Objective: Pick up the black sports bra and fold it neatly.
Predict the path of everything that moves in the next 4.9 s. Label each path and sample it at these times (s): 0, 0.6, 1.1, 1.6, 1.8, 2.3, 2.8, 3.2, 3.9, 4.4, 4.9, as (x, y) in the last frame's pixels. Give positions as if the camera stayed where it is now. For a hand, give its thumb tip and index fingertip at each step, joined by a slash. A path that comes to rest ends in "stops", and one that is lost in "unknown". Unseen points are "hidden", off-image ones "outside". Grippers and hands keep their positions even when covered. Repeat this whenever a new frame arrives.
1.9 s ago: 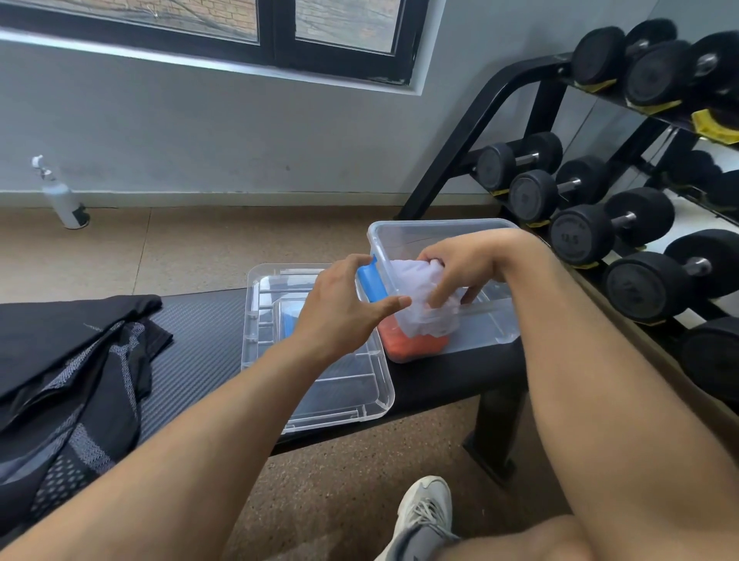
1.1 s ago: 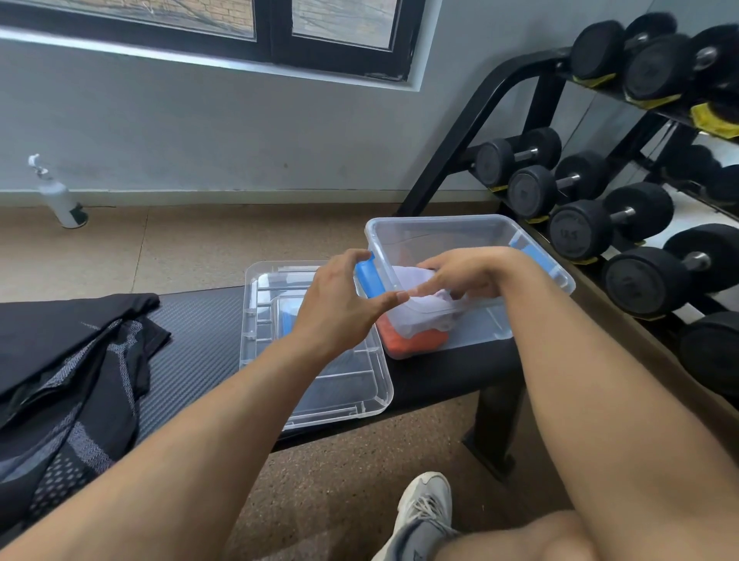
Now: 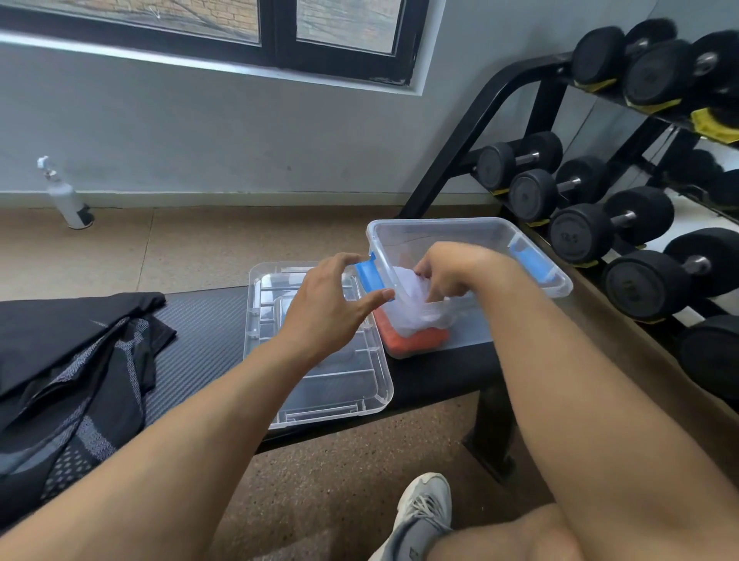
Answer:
black sports top with gray pattern: (72, 396) (72, 396) (72, 411) (53, 440) (93, 404) (161, 372) (155, 421) (162, 382) (166, 387) (134, 436) (163, 397)
left hand: (390, 289)/(359, 255) (204, 341)/(186, 302) (14, 376)/outside (10, 286)/(33, 300) outside/(22, 297) (37, 308)/(30, 323) (158, 345)/(137, 314) (76, 303)/(83, 327) (7, 333)/outside (104, 331)/(96, 326) (79, 370)/(82, 361)
right hand: (436, 310)/(421, 295) (231, 301)/(216, 257) (139, 395)/(118, 352) (95, 352)/(108, 286) (143, 317)/(129, 314) (216, 231)/(224, 226) (139, 266)/(118, 257) (225, 233)/(206, 243) (275, 211)/(281, 201) (131, 335)/(116, 332) (212, 280)/(189, 280)

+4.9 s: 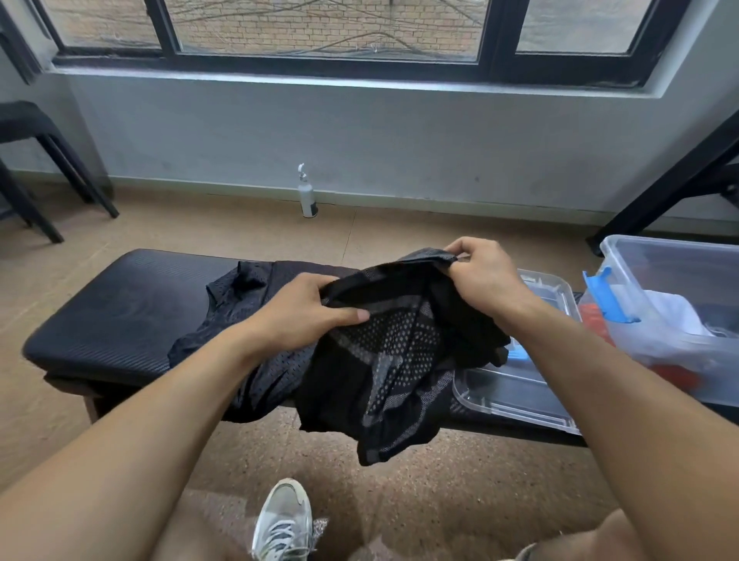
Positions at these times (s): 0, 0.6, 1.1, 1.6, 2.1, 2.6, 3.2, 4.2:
black sports top with gray pattern: (393, 353) (363, 353) (372, 342) (376, 367) (385, 353) (380, 373) (380, 381) (389, 373)
left hand: (369, 313)/(367, 307) (291, 244)/(292, 260) (272, 213)/(283, 253) (371, 257)/(385, 289) (370, 287)/(376, 294) (384, 286)/(383, 285) (364, 270)/(374, 286) (390, 285)/(381, 287)
right hand: (454, 267)/(437, 264) (437, 285)/(483, 322) (504, 152)/(494, 187) (381, 283)/(383, 253) (429, 248)/(439, 245) (394, 271)/(401, 262) (374, 306)/(373, 289) (395, 258)/(401, 263)

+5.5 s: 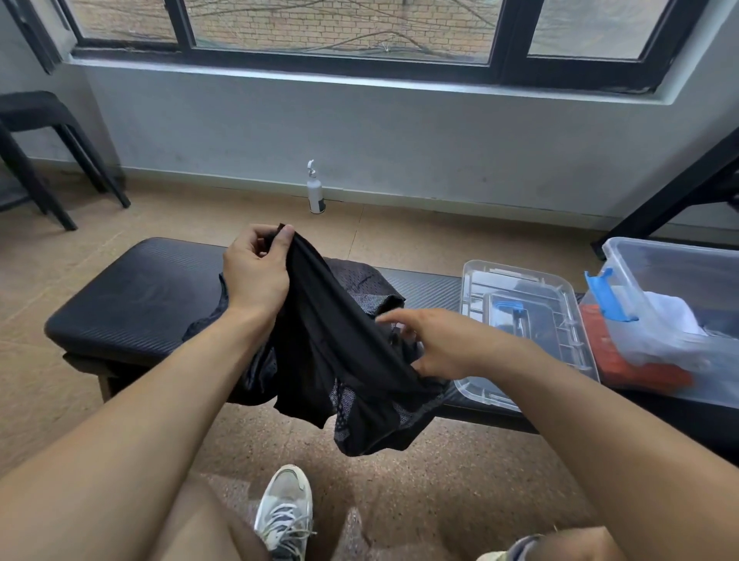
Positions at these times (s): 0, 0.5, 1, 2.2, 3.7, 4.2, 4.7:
black sports top with gray pattern: (344, 353) (346, 355) (345, 326) (388, 352) (435, 381) (348, 391) (357, 383)
left hand: (287, 220)/(286, 229) (311, 229)/(311, 234) (241, 230)/(243, 238) (298, 234)/(305, 238) (409, 318)/(410, 309) (390, 254)/(403, 276) (400, 276)/(398, 289)
right hand: (406, 368)/(375, 321) (389, 325)/(378, 316) (447, 260)/(463, 272) (486, 315)/(527, 305) (441, 273)/(433, 270) (383, 338)/(372, 270) (374, 330)/(377, 326)

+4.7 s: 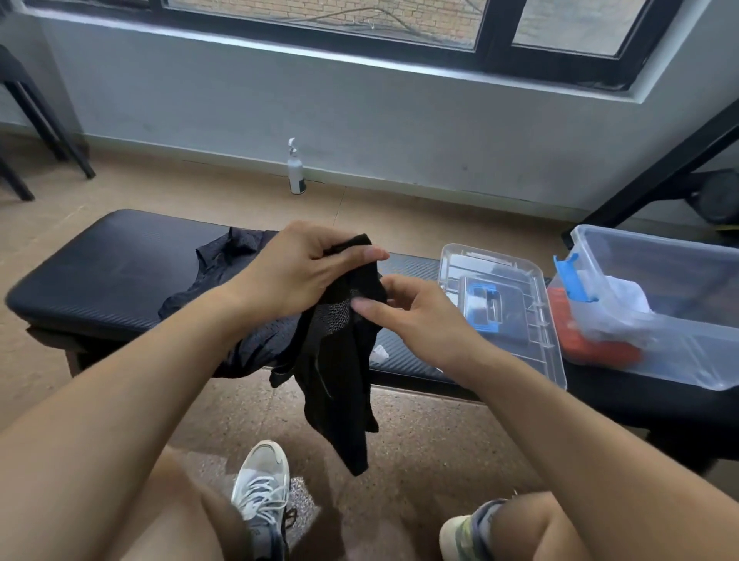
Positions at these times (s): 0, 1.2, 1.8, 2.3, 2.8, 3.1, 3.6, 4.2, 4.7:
black sports top with gray pattern: (337, 353) (364, 361) (343, 344) (360, 346) (348, 344) (320, 341) (343, 334) stops
left hand: (381, 249)/(379, 264) (386, 312)/(378, 278) (362, 261)/(358, 253) (298, 217)/(295, 204) (290, 216)/(288, 204) (279, 212)/(275, 200) (289, 211)/(283, 200) (284, 210)/(278, 198) (283, 213)/(278, 201)
right hand: (354, 303)/(358, 301) (369, 301)/(390, 291) (363, 353)/(358, 337) (403, 344)/(396, 326) (406, 360)/(404, 336) (369, 376)/(355, 362) (414, 342)/(420, 327) (422, 335)/(419, 317) (402, 362)/(402, 339)

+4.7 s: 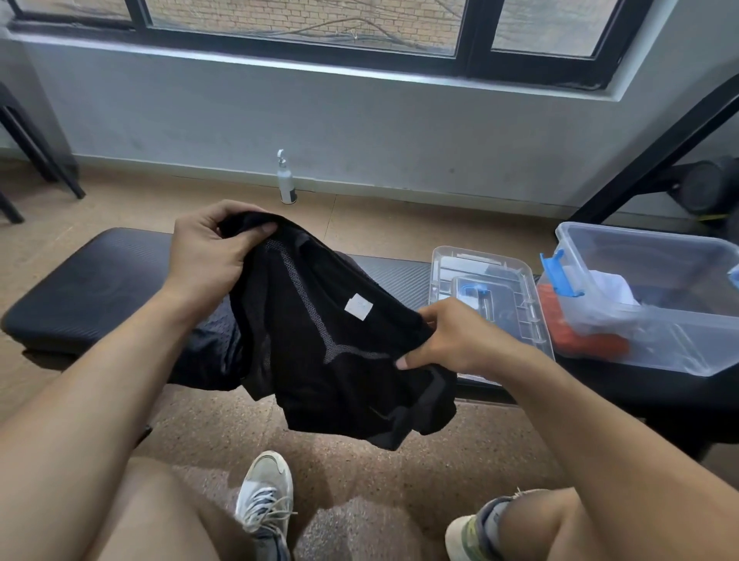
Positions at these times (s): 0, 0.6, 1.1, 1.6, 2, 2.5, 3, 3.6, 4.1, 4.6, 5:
black sports top with gray pattern: (335, 341) (375, 343) (396, 317) (392, 324) (402, 336) (412, 336) (403, 334) (339, 337) (339, 319) (324, 333) (327, 330)
left hand: (274, 225)/(269, 214) (275, 259)/(271, 246) (301, 223)/(304, 213) (299, 228)/(304, 216) (389, 288)/(385, 272) (406, 340)/(398, 297) (388, 271)/(386, 271) (318, 271)/(326, 272) (302, 255)/(303, 253) (286, 267)/(272, 239) (274, 273)/(274, 239)
right hand: (398, 365)/(397, 343) (477, 339)/(482, 322) (483, 248)/(477, 232) (487, 246)/(465, 230) (472, 293)/(469, 283) (474, 305)/(489, 291) (450, 272)/(454, 225) (345, 338)/(361, 294) (302, 384)/(295, 371) (356, 308)/(367, 279) (359, 270)/(392, 261)

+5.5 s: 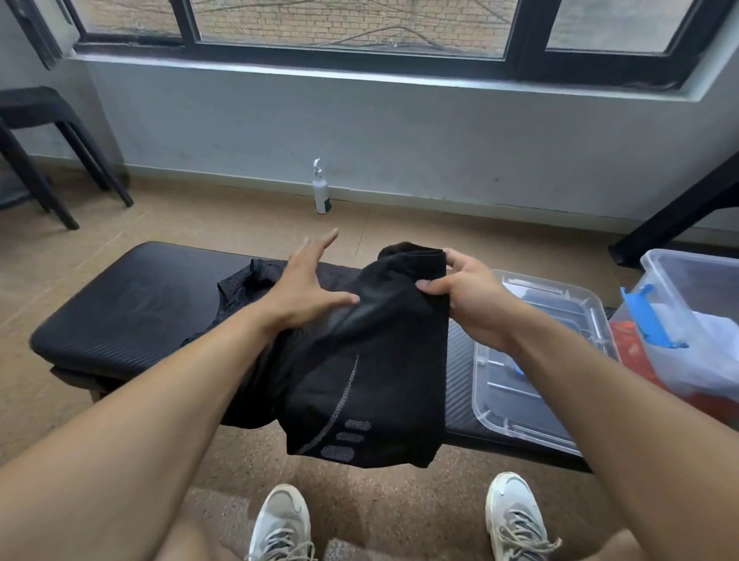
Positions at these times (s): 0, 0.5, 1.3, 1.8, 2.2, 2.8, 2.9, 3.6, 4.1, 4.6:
black sports top with gray pattern: (369, 359) (446, 379) (408, 355) (404, 312) (401, 337) (397, 340) (402, 340) (407, 339) (433, 345) (399, 367)
left hand: (362, 302)/(340, 230) (410, 353)/(414, 331) (370, 250)/(355, 251) (345, 220)/(354, 214) (353, 307)/(352, 301) (348, 370)/(340, 348) (358, 379)/(338, 357) (380, 368)/(378, 315) (407, 363)/(400, 317) (375, 292)/(366, 308)
right hand: (418, 289)/(411, 265) (452, 310)/(440, 282) (475, 266)/(462, 257) (470, 262)/(461, 245) (457, 314)/(456, 302) (441, 368)/(457, 367) (436, 342)/(450, 360) (423, 349)/(463, 325) (464, 305)/(465, 287) (397, 390)/(381, 317)

